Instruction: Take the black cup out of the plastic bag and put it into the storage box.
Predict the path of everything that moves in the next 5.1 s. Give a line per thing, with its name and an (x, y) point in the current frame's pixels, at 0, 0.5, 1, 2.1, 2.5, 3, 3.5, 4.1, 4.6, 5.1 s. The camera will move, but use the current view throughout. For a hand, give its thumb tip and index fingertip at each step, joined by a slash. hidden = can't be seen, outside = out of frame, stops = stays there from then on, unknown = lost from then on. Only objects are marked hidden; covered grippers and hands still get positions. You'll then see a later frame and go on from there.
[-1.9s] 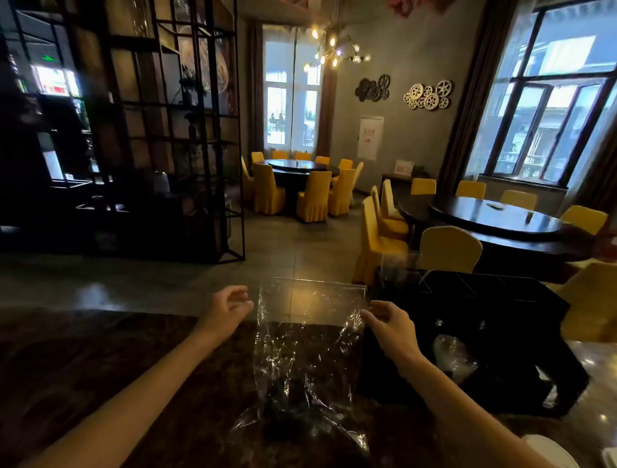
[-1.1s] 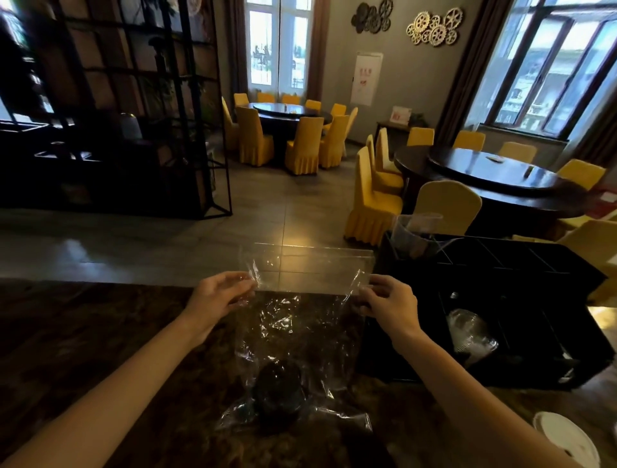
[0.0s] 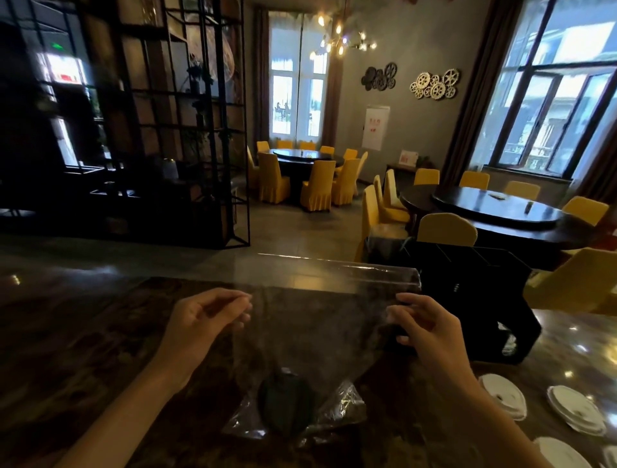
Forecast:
clear plastic bag: (313, 343) (318, 387) (294, 401) (270, 394) (275, 391) (272, 384) (281, 374) (279, 380) (279, 375) (277, 364)
black ribbed cup: (286, 402) (292, 444) (290, 452) (282, 445) (281, 443) (267, 444) (263, 443) (265, 425) (265, 422) (269, 429)
left hand: (242, 306)/(250, 299) (242, 342)/(249, 333) (236, 340)/(242, 335) (236, 328)/(238, 313) (255, 341)/(256, 321) (232, 310)/(235, 300) (212, 277)/(226, 271) (272, 287)/(279, 274) (271, 288)/(270, 277) (263, 281)/(249, 296)
right hand: (393, 313)/(396, 298) (395, 340)/(415, 313) (261, 357)/(269, 330) (279, 321)/(282, 310) (298, 316)/(301, 307) (338, 284)/(337, 275) (374, 278)/(360, 268) (322, 280)/(304, 264) (308, 297)/(300, 279) (296, 277)/(294, 281)

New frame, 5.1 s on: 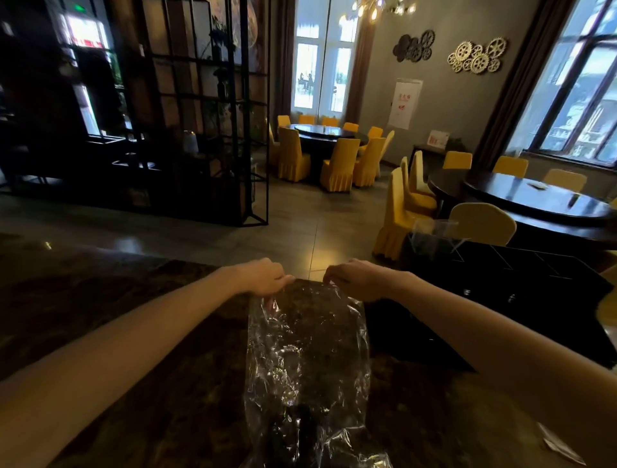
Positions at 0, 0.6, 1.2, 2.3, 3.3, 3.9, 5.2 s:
clear plastic bag: (307, 374) (333, 395) (336, 449) outside outside outside outside
black ribbed cup: (292, 436) (297, 446) (276, 467) (276, 467) (276, 467) (276, 467) outside
left hand: (293, 279)/(277, 295) (318, 323)/(329, 319) (333, 384)/(340, 381) outside outside outside outside/(228, 456)
right hand: (332, 278)/(328, 281) (351, 313)/(338, 310) (365, 417)/(333, 384) outside/(297, 438) outside/(271, 464) outside/(258, 437) outside

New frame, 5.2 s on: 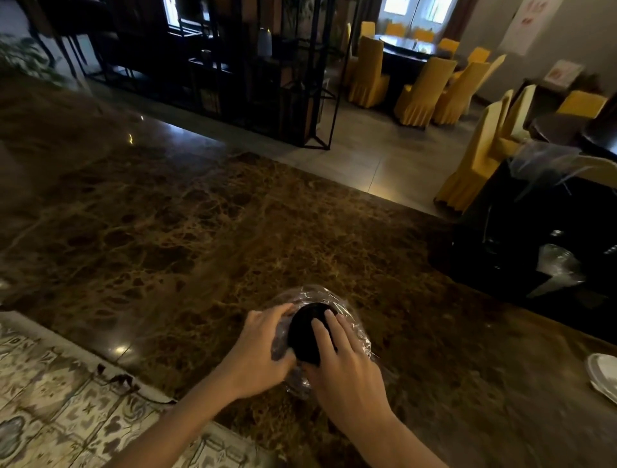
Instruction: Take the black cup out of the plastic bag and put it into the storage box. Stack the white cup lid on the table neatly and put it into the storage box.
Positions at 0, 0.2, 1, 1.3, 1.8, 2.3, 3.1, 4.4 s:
clear plastic bag: (318, 333) (313, 336) (322, 337) (323, 336) (311, 332) (310, 320) (289, 272) (289, 272)
black ribbed cup: (310, 332) (308, 334) (343, 323) (346, 309) (353, 274) (435, 223) (524, 228) (503, 239)
left hand: (300, 353)/(295, 303) (288, 332)/(284, 312) (327, 322)/(331, 287) (320, 312)/(329, 279) (320, 279)/(309, 258) (405, 222)/(415, 207) (508, 226)/(514, 233) (519, 256)/(512, 249)
right hand: (301, 384)/(314, 333) (298, 365)/(315, 328) (324, 340)/(353, 298) (339, 319)/(358, 288) (369, 283)/(385, 252) (482, 242)/(494, 198) (544, 256)/(559, 214) (534, 263)/(538, 232)

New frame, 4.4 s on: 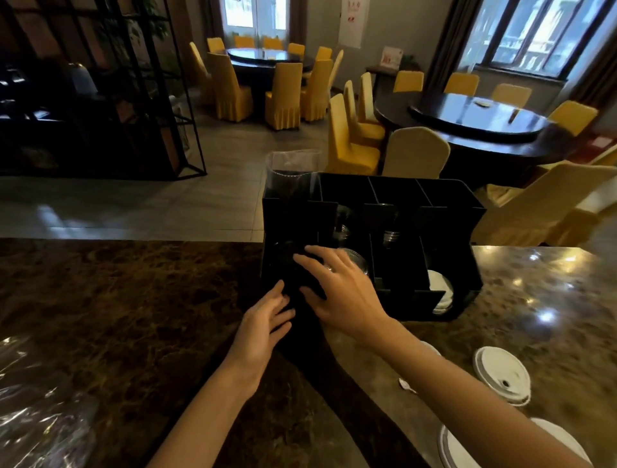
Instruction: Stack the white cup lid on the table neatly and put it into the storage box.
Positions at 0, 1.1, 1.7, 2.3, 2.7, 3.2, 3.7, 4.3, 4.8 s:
white cup lid: (420, 365) (435, 374) (487, 447) (478, 459) (478, 458) (468, 459) (521, 387) (507, 373) (507, 374)
white cup lid: (459, 451) (459, 451) (459, 451) outside outside outside hidden hidden hidden
left hand: (277, 291)/(283, 278) (422, 385)/(435, 340) outside/(476, 402) outside/(460, 416) outside/(468, 426) outside/(467, 418) (506, 407)/(523, 352) (495, 388)/(501, 342) (494, 388)/(499, 341)
right hand: (303, 289)/(297, 253) (447, 395)/(449, 345) (520, 456)/(483, 382) outside/(468, 406) (505, 456)/(460, 407) outside/(468, 411) (540, 423)/(540, 363) (523, 400)/(522, 355) (519, 401)/(523, 357)

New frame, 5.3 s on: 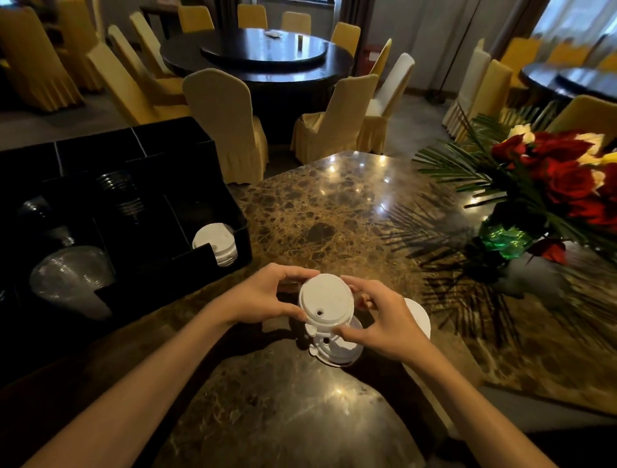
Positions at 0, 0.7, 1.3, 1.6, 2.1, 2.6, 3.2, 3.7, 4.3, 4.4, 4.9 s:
white cup lid: (326, 300) (338, 329) (407, 314) (413, 316) (411, 315) (406, 312) (413, 311) (325, 235) (204, 205) (203, 207) (205, 223)
white cup lid: (415, 318) (415, 318) (415, 318) (415, 318) (410, 330) hidden hidden hidden hidden hidden hidden
left hand: (306, 317)/(317, 271) (319, 341)/(343, 304) (390, 333)/(403, 289) (400, 332)/(411, 298) (397, 330)/(407, 297) (388, 327)/(379, 291) (383, 332)/(388, 311) (311, 294)/(308, 256) (190, 257)/(226, 234) (183, 259)/(225, 235) (190, 274)/(230, 251)
right hand: (335, 326)/(339, 275) (335, 360)/(354, 313) (406, 341)/(426, 292) (414, 339)/(429, 294) (409, 337)/(423, 295) (405, 337)/(409, 305) (421, 322)/(421, 309) (333, 253)/(330, 237) (221, 210)/(209, 202) (218, 212)/(207, 205) (219, 233)/(208, 226)

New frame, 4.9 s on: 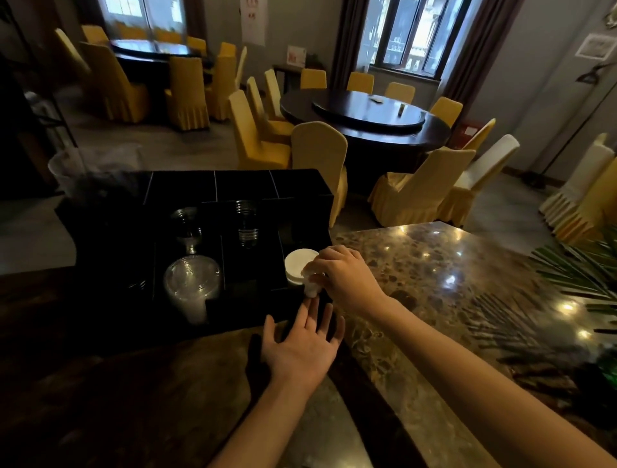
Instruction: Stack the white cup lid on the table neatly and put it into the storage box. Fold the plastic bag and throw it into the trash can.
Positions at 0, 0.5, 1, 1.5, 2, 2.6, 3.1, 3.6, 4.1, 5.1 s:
white cup lid: (303, 264) (302, 268) (301, 282) (301, 282) (301, 282) (301, 282) (301, 282) (301, 282) (301, 282) hidden
left hand: (279, 309)/(317, 297) (275, 315)/(311, 307) (209, 347)/(247, 325) outside unknown
right hand: (312, 277)/(304, 268) (314, 285)/(304, 270) (263, 303)/(256, 280) outside outside outside outside outside outside outside

